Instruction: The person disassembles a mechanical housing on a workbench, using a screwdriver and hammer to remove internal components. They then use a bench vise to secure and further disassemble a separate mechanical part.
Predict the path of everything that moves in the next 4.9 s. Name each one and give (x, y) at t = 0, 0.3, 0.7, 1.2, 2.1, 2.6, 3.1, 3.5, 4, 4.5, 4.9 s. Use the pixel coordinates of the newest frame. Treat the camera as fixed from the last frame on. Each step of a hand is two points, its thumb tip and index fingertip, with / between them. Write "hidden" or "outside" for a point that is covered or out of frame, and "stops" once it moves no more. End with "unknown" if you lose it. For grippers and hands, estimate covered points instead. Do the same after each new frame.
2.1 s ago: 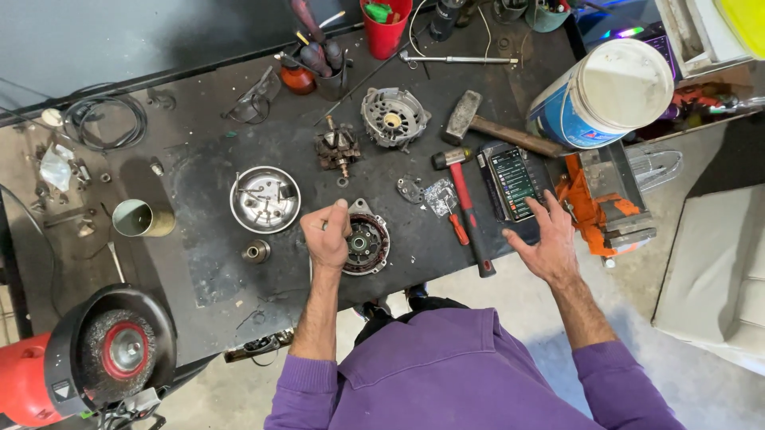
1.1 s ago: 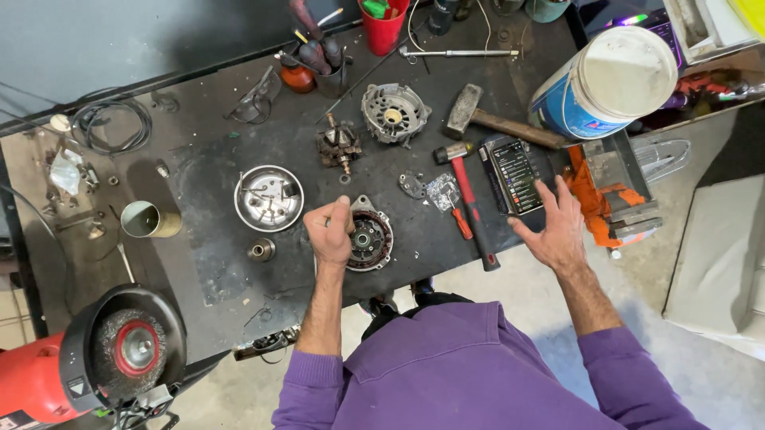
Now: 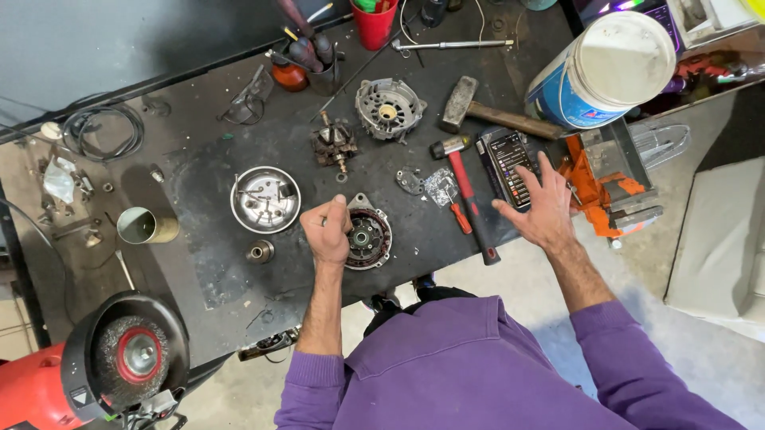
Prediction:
left hand: (341, 197)/(343, 235) (341, 197)/(343, 235) (342, 197)/(344, 235) (341, 197)/(343, 235) (342, 196)/(346, 232) (335, 190)/(345, 213) (345, 189)/(349, 229) (346, 195)/(340, 235) (355, 200)/(341, 236) (326, 201)/(330, 245) (356, 229)/(357, 267)
right hand: (492, 206)/(516, 170) (480, 189)/(503, 144) (483, 186)/(509, 144) (494, 183)/(519, 153) (483, 207)/(500, 178) (368, 279)/(370, 203) stops

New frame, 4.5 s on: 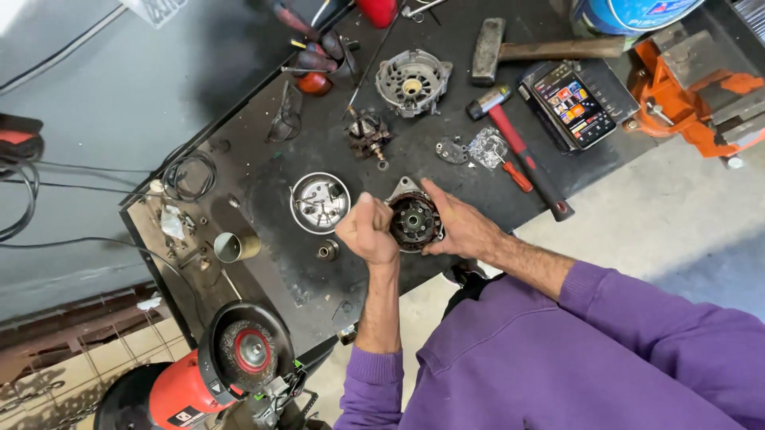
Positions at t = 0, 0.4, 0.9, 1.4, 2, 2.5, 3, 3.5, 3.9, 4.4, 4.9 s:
left hand: (365, 194)/(379, 235) (403, 214)/(412, 250) (395, 218)/(410, 251) (389, 207)/(406, 239) (405, 210)/(428, 236) (421, 210)/(437, 240) (432, 209)/(437, 244) (428, 211)/(427, 244) (418, 215)/(423, 247) (416, 217)/(420, 246) (416, 214)/(415, 245)
right hand: (427, 256)/(423, 180) (428, 254)/(421, 182) (428, 256)/(420, 184) (428, 254)/(419, 185) (429, 251)/(424, 184) (431, 245)/(426, 186) (430, 251)/(429, 184) (429, 252)/(426, 182) (550, 131)/(602, 72) (551, 114)/(591, 62) (552, 114)/(595, 51)

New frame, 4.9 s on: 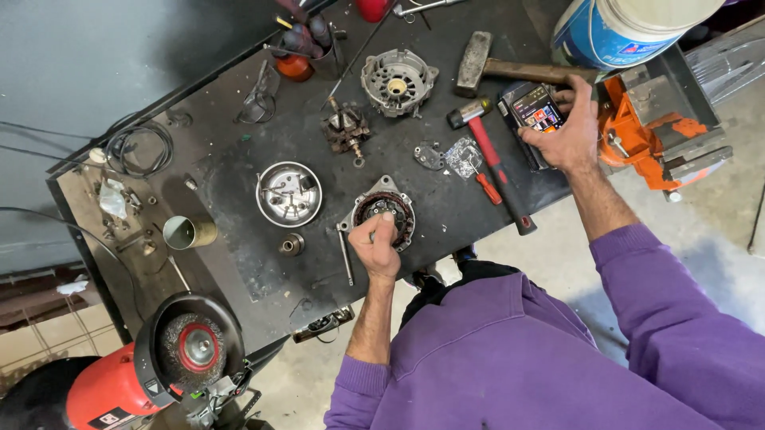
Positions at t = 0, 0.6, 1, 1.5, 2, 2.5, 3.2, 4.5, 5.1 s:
left hand: (387, 214)/(383, 245) (387, 213)/(383, 243) (387, 212)/(383, 243) (385, 212)/(380, 241) (385, 211)/(379, 240) (384, 212)/(379, 242) (381, 207)/(390, 232) (387, 212)/(388, 246) (370, 213)/(378, 248)
right hand: (524, 131)/(568, 77) (523, 131)/(569, 71) (522, 131)/(567, 69) (518, 127)/(577, 73) (518, 127)/(575, 77) (517, 125)/(577, 77) (426, 253)/(430, 170) (391, 257)/(389, 188) (395, 257)/(388, 186)

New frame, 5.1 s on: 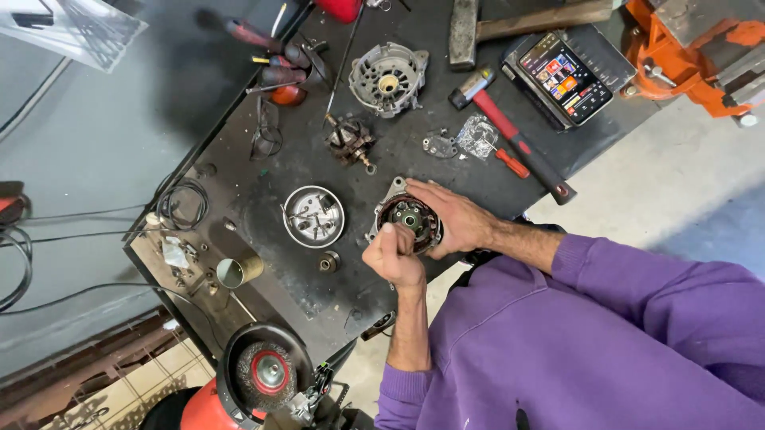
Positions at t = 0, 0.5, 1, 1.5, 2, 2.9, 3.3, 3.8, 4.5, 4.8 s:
yellow-handled screwdriver: hidden hidden hidden hidden hidden (399, 224) (400, 211) (409, 217) stops
red-handled mallet: (507, 127) (507, 127) (507, 127) (507, 127) (507, 127) (507, 127) (512, 126) (524, 137) (460, 203) (540, 239)
left hand: (388, 225)/(405, 257) (358, 223)/(382, 257) (391, 203)/(406, 236) (398, 196)/(415, 222) (399, 197)/(424, 222) (420, 197)/(416, 227) (407, 191)/(414, 213) (412, 195)/(417, 207) (416, 198)/(417, 209) (409, 196)/(417, 204)
right hand: (428, 257)/(404, 189) (429, 256)/(405, 187) (430, 259)/(404, 190) (430, 260)/(405, 189) (427, 261)/(407, 190) (433, 261)/(404, 188) (506, 140)/(530, 121) (521, 156)/(527, 133) (461, 228)/(451, 195) (526, 244)/(520, 206)

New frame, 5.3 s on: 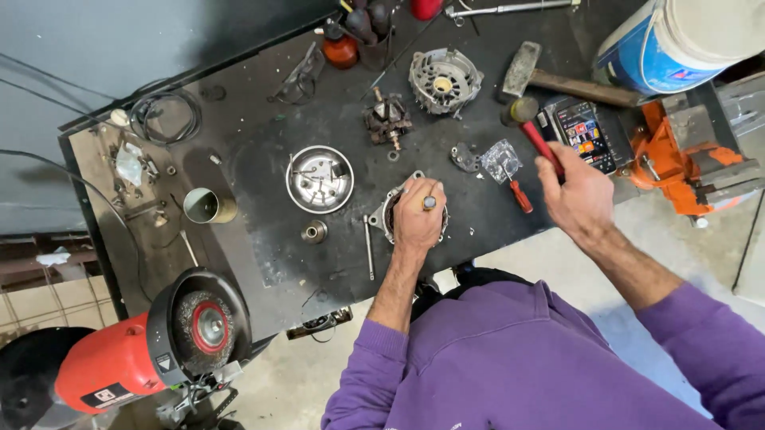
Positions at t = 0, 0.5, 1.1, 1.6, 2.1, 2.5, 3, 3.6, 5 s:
round metal alternator housing with copper stator: (410, 213) (410, 213) (427, 212) (437, 204) (439, 205) (438, 205) (430, 207) (419, 214) (414, 217)
yellow-handled screwdriver: (429, 202) hidden hidden hidden hidden hidden hidden (424, 189) (398, 195)
red-handled mallet: (549, 155) (520, 197) stops
left hand: (439, 182)/(435, 203) (437, 193)/(432, 194) (448, 264)/(391, 198) (445, 237)/(393, 192) (445, 238)/(394, 193) (445, 241)/(395, 192) (446, 243)/(399, 188) (455, 251)/(397, 189) (451, 240)/(405, 195)
right hand: (540, 163)/(545, 147) (428, 224)/(412, 190) (444, 200)/(449, 190) (455, 189)/(470, 197) (443, 203)/(458, 208) (413, 222)/(443, 219) (427, 214)/(442, 206) (430, 194)/(431, 186) (419, 197)/(420, 195)

